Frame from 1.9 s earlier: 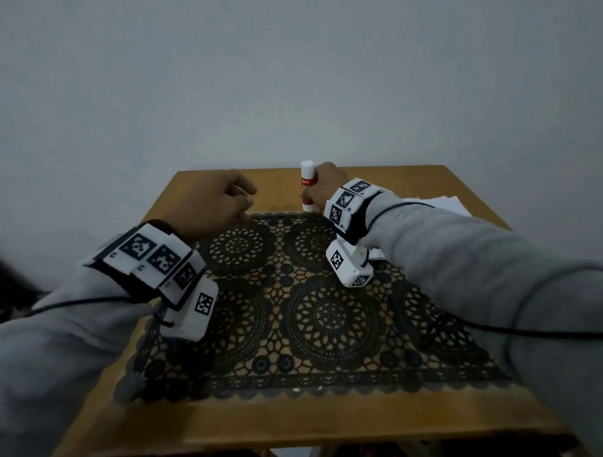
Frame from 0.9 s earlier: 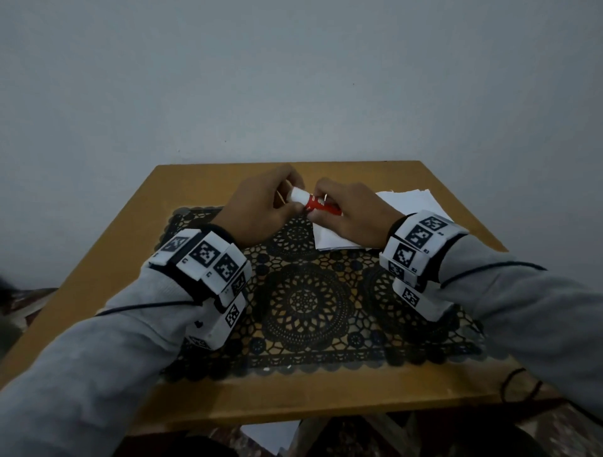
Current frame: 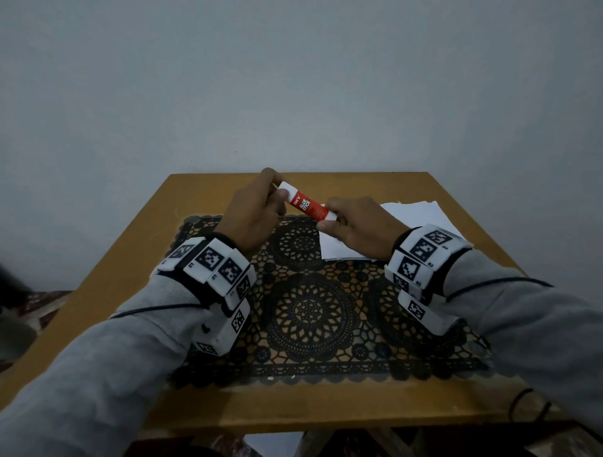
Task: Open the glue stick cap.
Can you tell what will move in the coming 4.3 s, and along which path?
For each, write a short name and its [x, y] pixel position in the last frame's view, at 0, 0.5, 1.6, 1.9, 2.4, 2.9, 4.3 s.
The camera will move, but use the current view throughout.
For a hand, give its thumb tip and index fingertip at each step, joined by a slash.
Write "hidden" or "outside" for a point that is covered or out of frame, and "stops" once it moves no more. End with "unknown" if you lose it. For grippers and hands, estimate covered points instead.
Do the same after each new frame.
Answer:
small white glue stick cap: [285, 188] [283, 192] [294, 200] [288, 193] [296, 199] [291, 194] [293, 200]
left hand: [284, 187]/[288, 187] [285, 185]/[285, 192] [295, 180]/[290, 208] [299, 186]/[295, 197] [298, 180]/[291, 205] [300, 186]/[293, 205] [305, 202]/[302, 196]
right hand: [316, 222]/[323, 220] [311, 221]/[316, 222] [321, 208]/[322, 202] [321, 207]/[322, 204] [323, 207]/[322, 204] [324, 207]/[324, 202] [323, 215]/[329, 204]

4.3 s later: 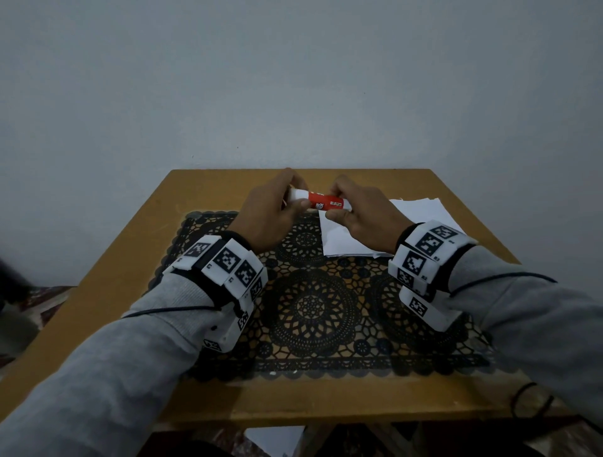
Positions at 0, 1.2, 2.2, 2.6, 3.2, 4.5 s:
red and white glue stick: [324, 201] [325, 202] [324, 201] [324, 196] [323, 192] [281, 249]
small white glue stick cap: [295, 195] [296, 197] [296, 196] [294, 191] [293, 176] hidden
left hand: [307, 198]/[304, 192] [306, 191]/[297, 206] [304, 192]/[296, 207] [301, 183]/[295, 202] [310, 169]/[303, 187] [282, 187]/[258, 249]
right hand: [325, 211]/[331, 200] [330, 208]/[335, 199] [328, 208]/[333, 197] [329, 203]/[332, 192] [307, 193]/[309, 194] [282, 248]/[293, 281]

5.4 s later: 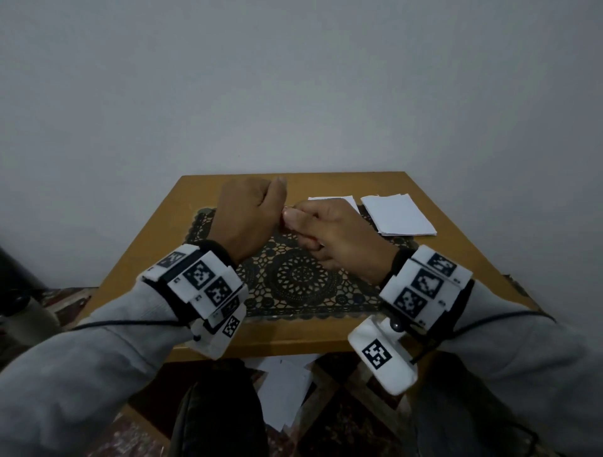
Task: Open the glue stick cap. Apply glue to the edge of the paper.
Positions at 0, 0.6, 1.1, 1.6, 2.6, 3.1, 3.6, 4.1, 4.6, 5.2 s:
red and white glue stick: [316, 210] [341, 205] [318, 190] [308, 189] [297, 178] [295, 189] [302, 199] stops
small white glue stick cap: hidden hidden [195, 188] [209, 199] stops
left hand: [283, 176]/[263, 216] [176, 150]/[170, 169] [204, 191]/[194, 189] [207, 199]/[211, 196] [305, 175]/[307, 185] [302, 184]/[305, 191] [310, 192]/[313, 202] [309, 193]/[312, 203] [309, 196]/[312, 205] [305, 197]/[310, 203]
right hand: [288, 210]/[292, 234] [338, 188]/[327, 217] [323, 192]/[313, 185] [314, 193]/[304, 186] [309, 201]/[315, 195] [317, 196]/[308, 209] [323, 204]/[315, 215] [319, 214]/[317, 216] [326, 206]/[315, 225] [322, 215]/[314, 226]

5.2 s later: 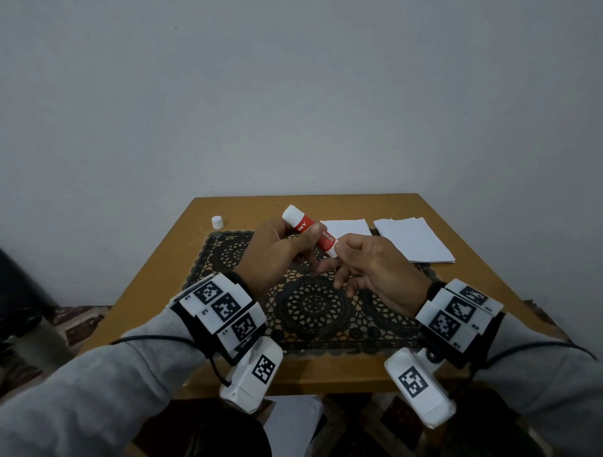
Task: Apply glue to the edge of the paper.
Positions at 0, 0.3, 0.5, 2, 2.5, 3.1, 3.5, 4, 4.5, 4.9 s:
red and white glue stick: [312, 231] [320, 220] [343, 204] [395, 217] [398, 214] [399, 213] [406, 207] [395, 205] [340, 238] [312, 256]
white paper sheet: [347, 233] [347, 233] [347, 233] [354, 242] [356, 239] [351, 234] [336, 199] [306, 299] [283, 299] [283, 300]
left hand: [317, 226]/[322, 232] [327, 217]/[329, 229] [352, 206]/[351, 209] [349, 248]/[343, 251] [353, 254]/[344, 245] [346, 234]/[335, 237] [317, 199]/[316, 199] [248, 279]/[271, 282] [229, 292]/[256, 293] [270, 335]/[290, 300]
right hand: [334, 244]/[326, 255] [335, 244]/[335, 234] [355, 219]/[350, 220] [404, 218]/[405, 232] [408, 215]/[408, 227] [410, 215]/[407, 227] [416, 210]/[413, 222] [405, 209]/[402, 222] [353, 234]/[353, 241] [313, 242]/[316, 250]

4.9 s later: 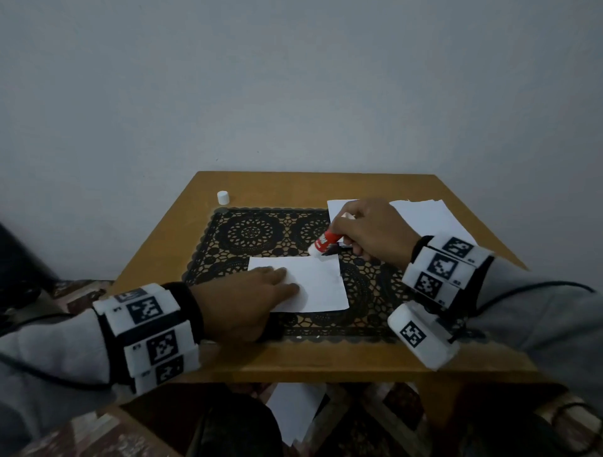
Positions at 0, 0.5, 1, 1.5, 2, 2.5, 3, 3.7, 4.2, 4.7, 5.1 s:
red and white glue stick: [330, 236] [267, 244] [292, 248] [329, 245] [334, 241] [329, 263] [351, 275] [374, 253] [373, 256] [375, 243] [375, 246]
white paper sheet: [297, 283] [289, 285] [298, 284] [300, 284] [297, 284] [297, 284] [295, 284] [294, 283] [294, 283] [294, 281] [291, 267]
left hand: [283, 319]/[304, 282] [285, 324]/[303, 281] [282, 322]/[303, 279] [276, 301]/[305, 282] [286, 301]/[315, 267] [287, 299]/[315, 266] [288, 295]/[305, 262] [282, 294]/[277, 259] [283, 287]/[278, 255] [289, 309]/[294, 249] [290, 290]/[289, 250]
right hand: [332, 221]/[333, 231] [263, 231]/[269, 233] [285, 242]/[294, 244] [316, 242]/[328, 243] [326, 227]/[338, 233] [314, 250]/[327, 258] [335, 259]/[352, 273] [368, 232]/[378, 247] [367, 234]/[378, 251] [371, 224]/[380, 237] [372, 226]/[378, 239]

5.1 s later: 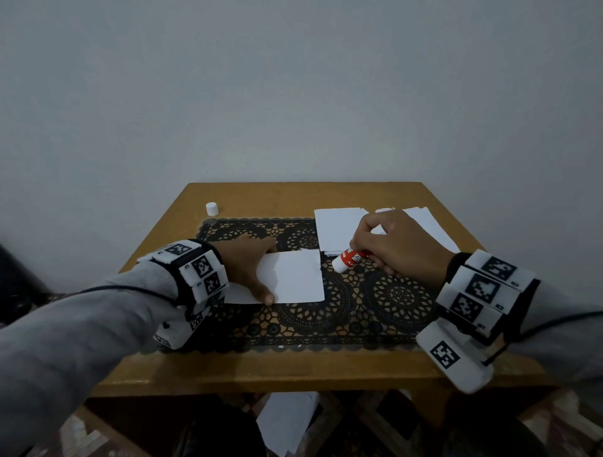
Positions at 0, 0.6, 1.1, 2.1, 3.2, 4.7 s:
red and white glue stick: [353, 255] [343, 257] [313, 244] [294, 270] [318, 290] [314, 297]
white paper sheet: [276, 277] [258, 282] [269, 294] [268, 296] [268, 297] [278, 293]
left hand: [274, 300]/[274, 260] [242, 274]/[273, 262] [267, 294]/[269, 274] [266, 301]/[276, 265] [244, 276]/[271, 275] [264, 301]/[287, 273]
right hand: [350, 236]/[357, 248] [339, 237]/[347, 250] [308, 240]/[310, 238] [283, 261]/[293, 267] [304, 276]/[323, 288] [299, 281]/[312, 290]

